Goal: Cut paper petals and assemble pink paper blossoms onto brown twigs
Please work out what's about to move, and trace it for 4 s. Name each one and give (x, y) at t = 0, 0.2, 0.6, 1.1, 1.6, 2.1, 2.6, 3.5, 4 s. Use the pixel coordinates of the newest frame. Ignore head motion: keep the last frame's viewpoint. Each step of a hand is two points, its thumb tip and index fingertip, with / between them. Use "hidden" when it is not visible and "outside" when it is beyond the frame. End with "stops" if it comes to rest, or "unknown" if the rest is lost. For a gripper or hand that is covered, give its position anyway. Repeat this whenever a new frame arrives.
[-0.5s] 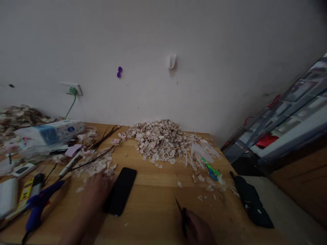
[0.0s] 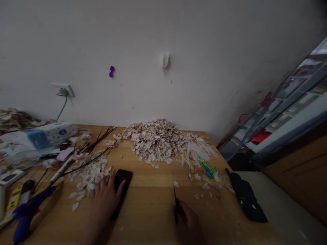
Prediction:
black-handled scissors: (176, 203) (175, 207) (173, 208) (173, 204) (172, 203) (176, 202) (162, 201) (159, 203) (172, 193)
tiny paper petal scrap: (122, 157) (122, 157) (122, 157) (123, 157) (124, 157) (148, 184) (153, 201) (153, 204) hidden
left hand: (121, 181)/(112, 172) (109, 180)/(107, 171) (107, 173)/(110, 166) unknown
right hand: (174, 208)/(172, 211) (174, 211)/(171, 211) (174, 214)/(170, 211) (175, 213)/(171, 210) (175, 213)/(170, 208) (168, 208)/(168, 205) (157, 203)/(157, 201) (156, 206)/(156, 204) (172, 199)/(167, 191)

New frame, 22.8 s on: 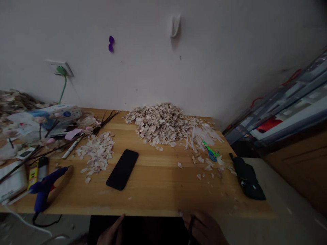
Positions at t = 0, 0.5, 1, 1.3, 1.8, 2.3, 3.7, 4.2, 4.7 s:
black-handled scissors: (191, 227) (187, 224) (198, 205) (198, 205) (187, 226) (189, 229) (188, 224) (179, 174) (163, 186)
left hand: (121, 229)/(125, 216) (121, 230)/(125, 215) (121, 229)/(125, 215) (121, 229)/(126, 215) (121, 229)/(126, 216) (121, 229)/(125, 217) (121, 230)/(125, 217) (116, 220)/(119, 209) (141, 212)/(135, 191)
right hand: (194, 232)/(186, 226) (188, 226)/(182, 221) (191, 201)/(191, 202) (192, 203)/(193, 203) (189, 221)/(182, 215) (190, 227)/(184, 223) (186, 224)/(181, 220) (184, 180)/(180, 174) (169, 188)/(162, 183)

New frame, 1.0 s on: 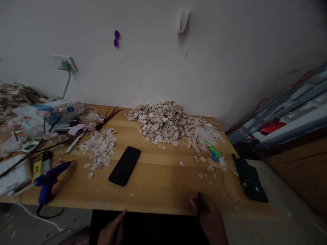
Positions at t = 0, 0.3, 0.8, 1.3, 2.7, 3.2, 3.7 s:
black-handled scissors: (199, 203) (200, 203) (188, 224) (190, 227) (189, 222) (181, 173) (164, 183)
left hand: (123, 224)/(127, 211) (123, 225)/(127, 211) (123, 225)/(127, 212) (123, 224)/(126, 212) (123, 225)/(126, 213) (117, 215)/(121, 205) (143, 209)/(138, 188)
right hand: (193, 200)/(193, 200) (194, 202)/(194, 202) (190, 219)/(183, 213) (191, 226)/(185, 221) (187, 223)/(182, 218) (186, 179)/(182, 173) (171, 187)/(164, 181)

